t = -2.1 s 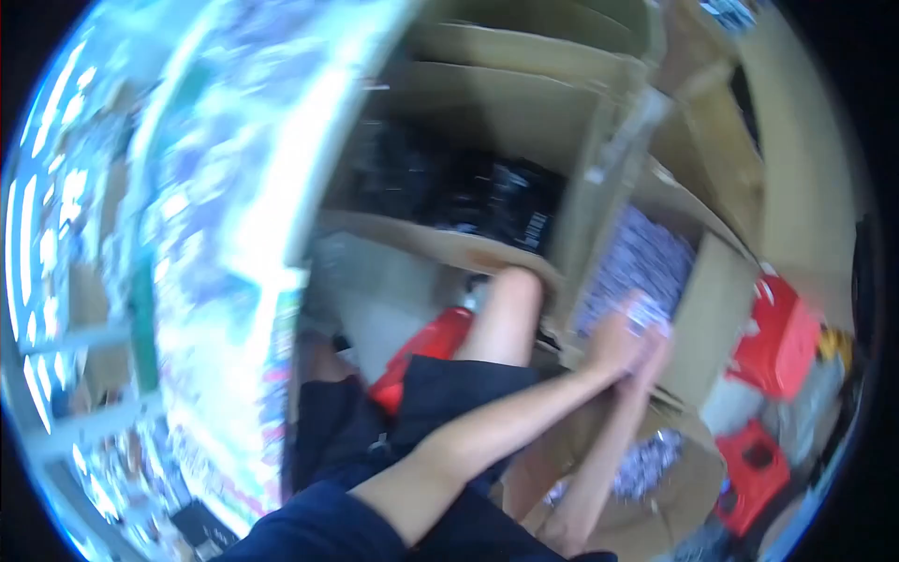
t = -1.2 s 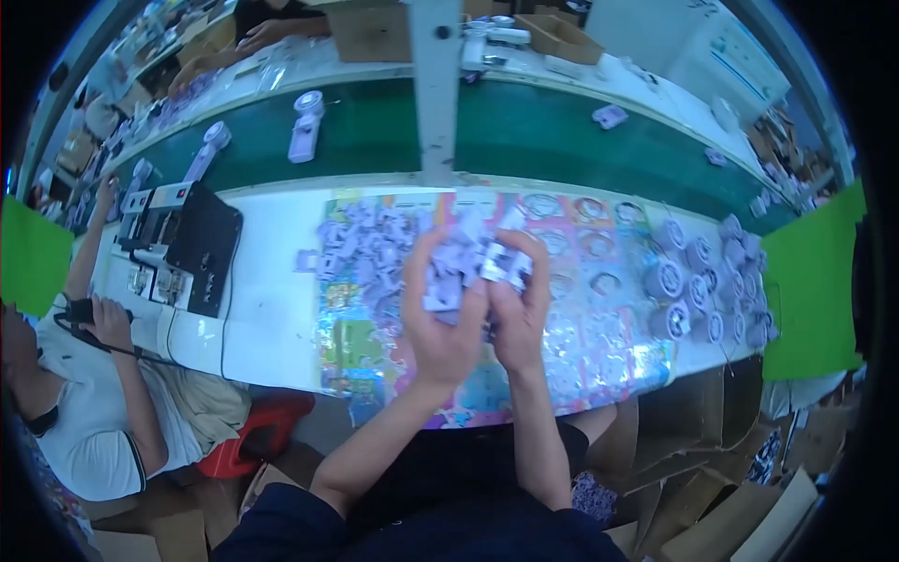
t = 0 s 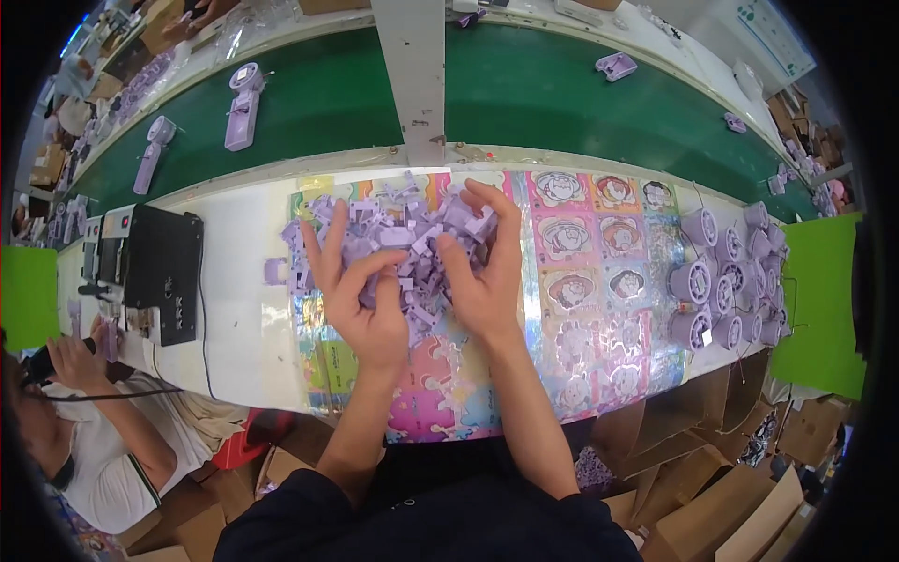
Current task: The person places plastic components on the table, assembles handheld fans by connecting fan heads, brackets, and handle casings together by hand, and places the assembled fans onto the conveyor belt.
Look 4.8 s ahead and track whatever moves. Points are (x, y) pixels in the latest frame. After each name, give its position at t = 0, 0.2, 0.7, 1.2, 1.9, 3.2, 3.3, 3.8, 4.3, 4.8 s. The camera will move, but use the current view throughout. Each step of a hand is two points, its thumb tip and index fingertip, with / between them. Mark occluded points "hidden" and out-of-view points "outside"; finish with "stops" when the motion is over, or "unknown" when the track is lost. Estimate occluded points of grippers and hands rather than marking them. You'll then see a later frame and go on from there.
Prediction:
bunch of small purple plastic brackets: (421, 253) (403, 277) (445, 279) stops
small purple plastic bracket: hidden hidden (484, 216) (506, 214) (573, 182) (596, 233) (599, 235) (602, 287) (606, 274) (610, 261)
purple fan handle casing: (615, 65) (615, 65) (615, 65) (615, 65) (615, 65) (615, 65) (615, 65) (615, 65) (603, 136) (563, 367)
left hand: (386, 267)/(401, 253) (331, 282)/(338, 262) (262, 288)/(260, 279) (261, 278)/(259, 276) (256, 288)/(256, 288) (288, 282)/(292, 315) (489, 254)/(472, 271) (520, 70)/(511, 25) (556, 154)/(568, 106) (513, 391)/(504, 345)
right hand: (443, 243)/(473, 187) (457, 229)/(483, 187) (463, 219)/(469, 203) (519, 189)/(509, 176) (552, 176)/(556, 164) (580, 222)/(574, 220) (584, 228)/(577, 225) (585, 276)/(585, 267) (580, 279)/(590, 247) (660, 322)/(701, 296)

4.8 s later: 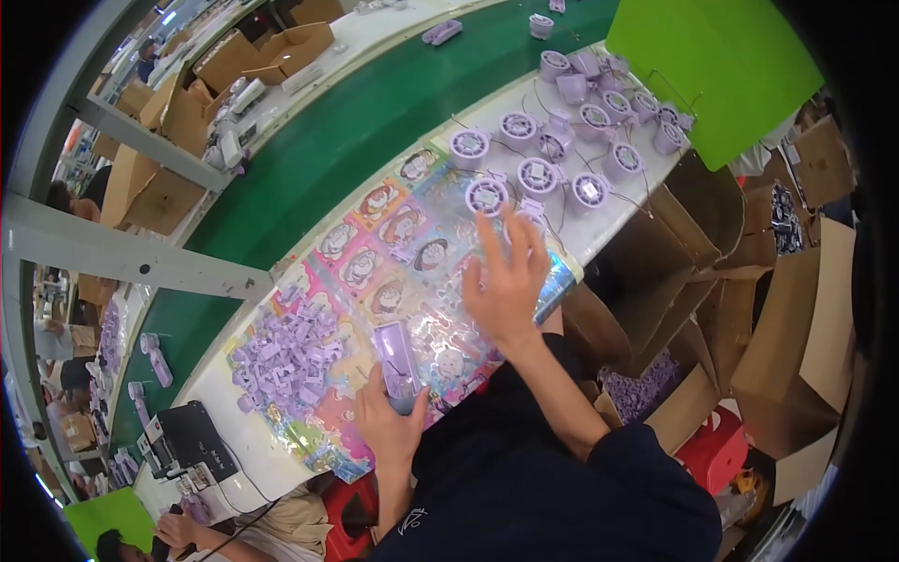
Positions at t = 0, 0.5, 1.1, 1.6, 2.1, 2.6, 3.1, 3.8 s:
purple fan handle casing: (396, 360) (412, 357) (410, 366) (388, 379) (321, 380) (288, 224) (219, 266) (219, 266)
round purple fan head with wires: (525, 225) (519, 306) (478, 344) (435, 364) (370, 345) (279, 179) (208, 232) (208, 232)
left hand: (421, 389)/(377, 366) (401, 380)/(432, 348) (438, 374)/(439, 325) (448, 369)/(444, 327) (419, 333)/(408, 294) (301, 191)/(299, 197) (357, 261)/(339, 232) (444, 252)/(435, 225)
right hand: (483, 260)/(485, 214) (503, 327)/(500, 297) (489, 356)/(479, 313) (487, 354)/(452, 332) (465, 305)/(457, 260) (483, 272)/(491, 269) (491, 262)/(498, 260) (489, 270)/(495, 267)

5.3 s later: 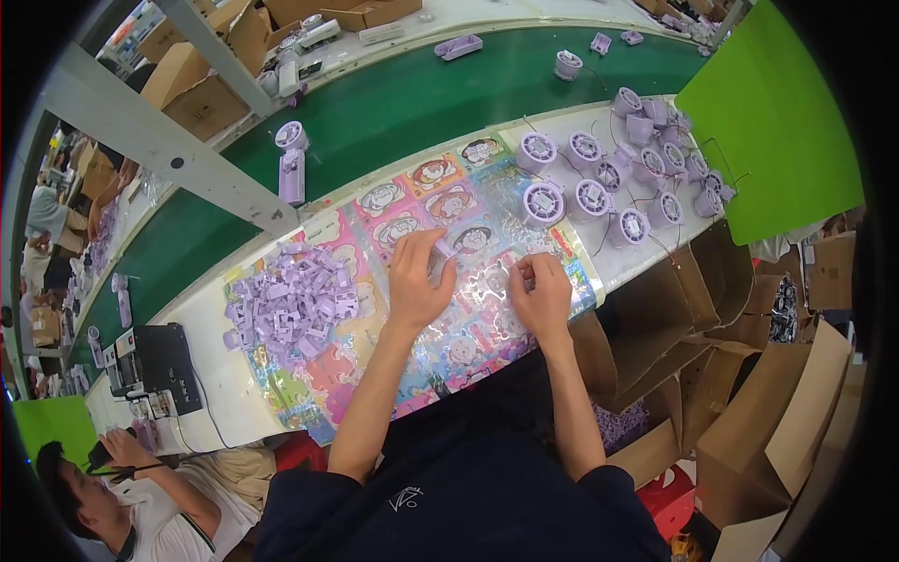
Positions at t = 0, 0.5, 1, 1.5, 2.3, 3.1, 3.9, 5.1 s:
small purple plastic bracket: (442, 249) (436, 250) (440, 252) (404, 189) (399, 177) (399, 192) (406, 212) hidden
round purple fan head with wires: (542, 202) (542, 202) (542, 202) (542, 202) (542, 202) (542, 202) (542, 202) (523, 232)
left hand: (450, 263)/(443, 233) (446, 262)/(434, 227) (452, 265)/(440, 232) (421, 187)/(401, 181) (425, 228)/(406, 210) (426, 237)/(403, 226) (413, 225)/(405, 211) (361, 95)/(354, 65)

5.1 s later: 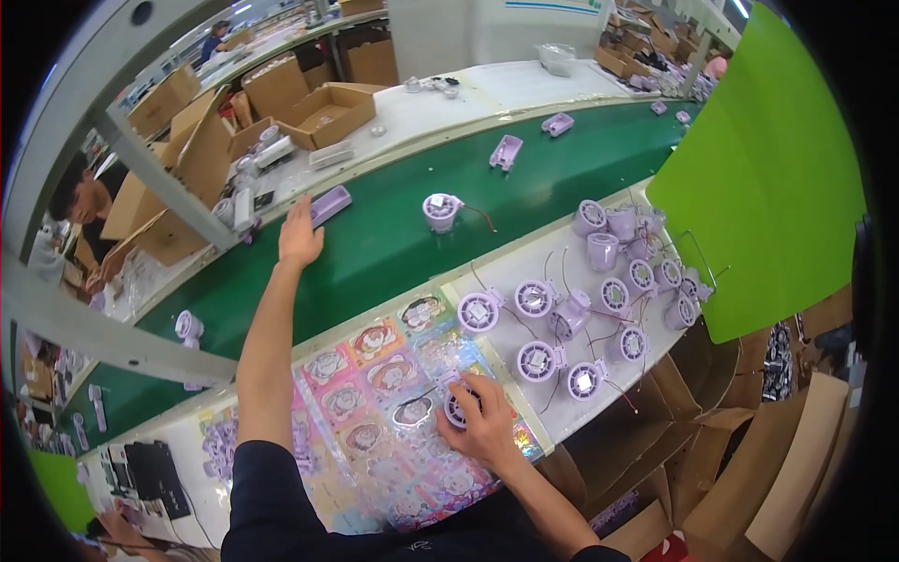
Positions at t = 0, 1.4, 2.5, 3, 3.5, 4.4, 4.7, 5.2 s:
purple fan handle casing: (329, 205) (388, 455) (391, 506) (349, 401) (274, 307) (198, 401) stops
round purple fan head with wires: (462, 405) (444, 496) (426, 529) (386, 378) (262, 266) (182, 383) stops
round purple fan head with wires: (441, 212) (441, 212) (441, 212) (441, 212) (441, 212) (377, 437) (354, 516) (338, 503)
left hand: (318, 226)/(308, 194) (392, 446)/(397, 405) (413, 465)/(420, 435) (363, 378)/(362, 350) (275, 283)/(264, 279) (397, 441)/(385, 419) (381, 510)/(371, 492) (366, 495)/(350, 475)
right hand: (444, 407)/(453, 385) (450, 463)/(450, 422) (449, 468)/(432, 444) (452, 407)/(461, 378) (450, 410)/(453, 401) (471, 393)/(473, 394) (344, 425)/(334, 414) (344, 405)/(341, 397)

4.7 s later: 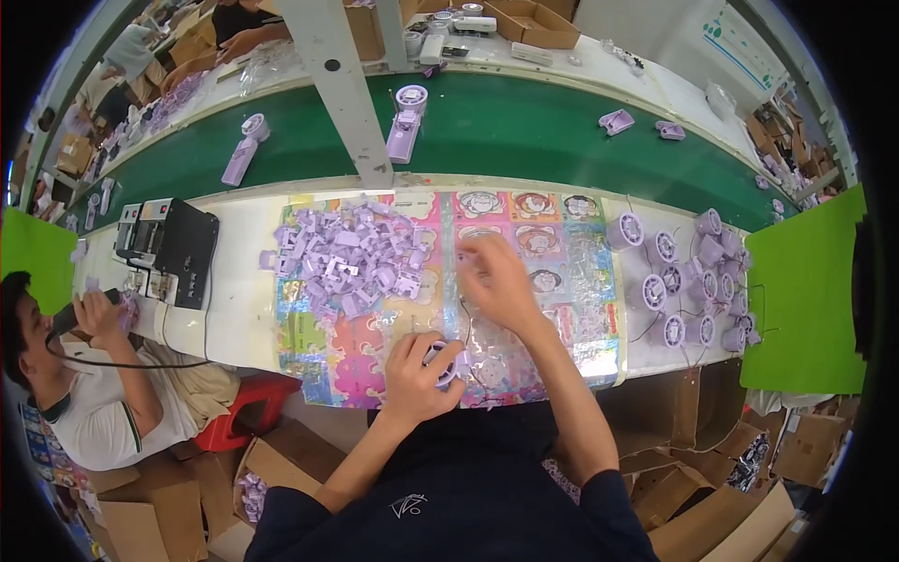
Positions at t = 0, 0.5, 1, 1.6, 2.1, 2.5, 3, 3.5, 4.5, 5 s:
small purple plastic bracket: (465, 254) (472, 259) (465, 320) (466, 317) (470, 314) (482, 324) (473, 329) (568, 259) (568, 258) (575, 290)
round purple fan head with wires: (440, 362) (432, 340) (449, 330) (451, 328) (454, 336) (461, 339) (456, 349) (550, 268) (550, 269) (562, 291)
purple fan handle casing: (615, 122) (615, 122) (615, 122) (615, 122) (615, 122) (615, 122) (615, 122) (615, 122) (501, 161) (516, 268)
left hand: (450, 373)/(458, 347) (445, 350)/(447, 319) (448, 338)/(447, 302) (446, 337)/(450, 301) (454, 337)/(453, 310) (464, 328)/(465, 319) (455, 334)/(456, 325) (562, 165)/(561, 140) (483, 205)/(493, 180) (485, 334)/(511, 298)
right hand: (465, 267)/(463, 251) (479, 247)/(478, 238) (465, 313)/(470, 296) (465, 319)/(466, 305) (460, 318)/(465, 308) (473, 332)/(476, 312) (467, 340)/(467, 321) (571, 258)/(566, 254) (568, 261)/(574, 253) (532, 304)/(559, 269)

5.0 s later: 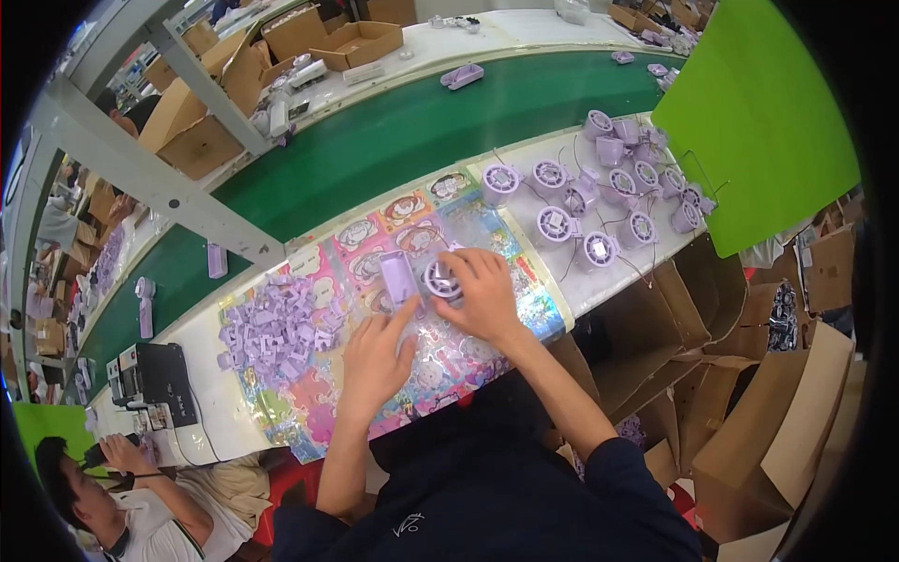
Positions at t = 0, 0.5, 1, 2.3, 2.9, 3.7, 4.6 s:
small purple plastic bracket: (466, 267) (484, 296) (461, 315) (329, 175) (304, 185) stops
round purple fan head with wires: (445, 277) (507, 313) (495, 323) (335, 157) (307, 166) stops
purple fan handle casing: (399, 278) (406, 294) (438, 317) (321, 195) (300, 208) stops
purple fan handle casing: (461, 76) (461, 76) (461, 76) (461, 76) (461, 76) (407, 93) (413, 218)
left hand: (410, 345)/(415, 304) (395, 299)/(416, 276) (427, 337)/(436, 297) (327, 176)/(314, 185) (392, 209)/(386, 209) (400, 217)/(392, 218) (407, 225)/(410, 190)
right hand: (440, 299)/(444, 257) (521, 339)/(497, 303) (488, 344)/(476, 312) (492, 279)/(492, 271) (492, 278)/(488, 270) (424, 117)/(415, 100) (492, 187)/(501, 163)

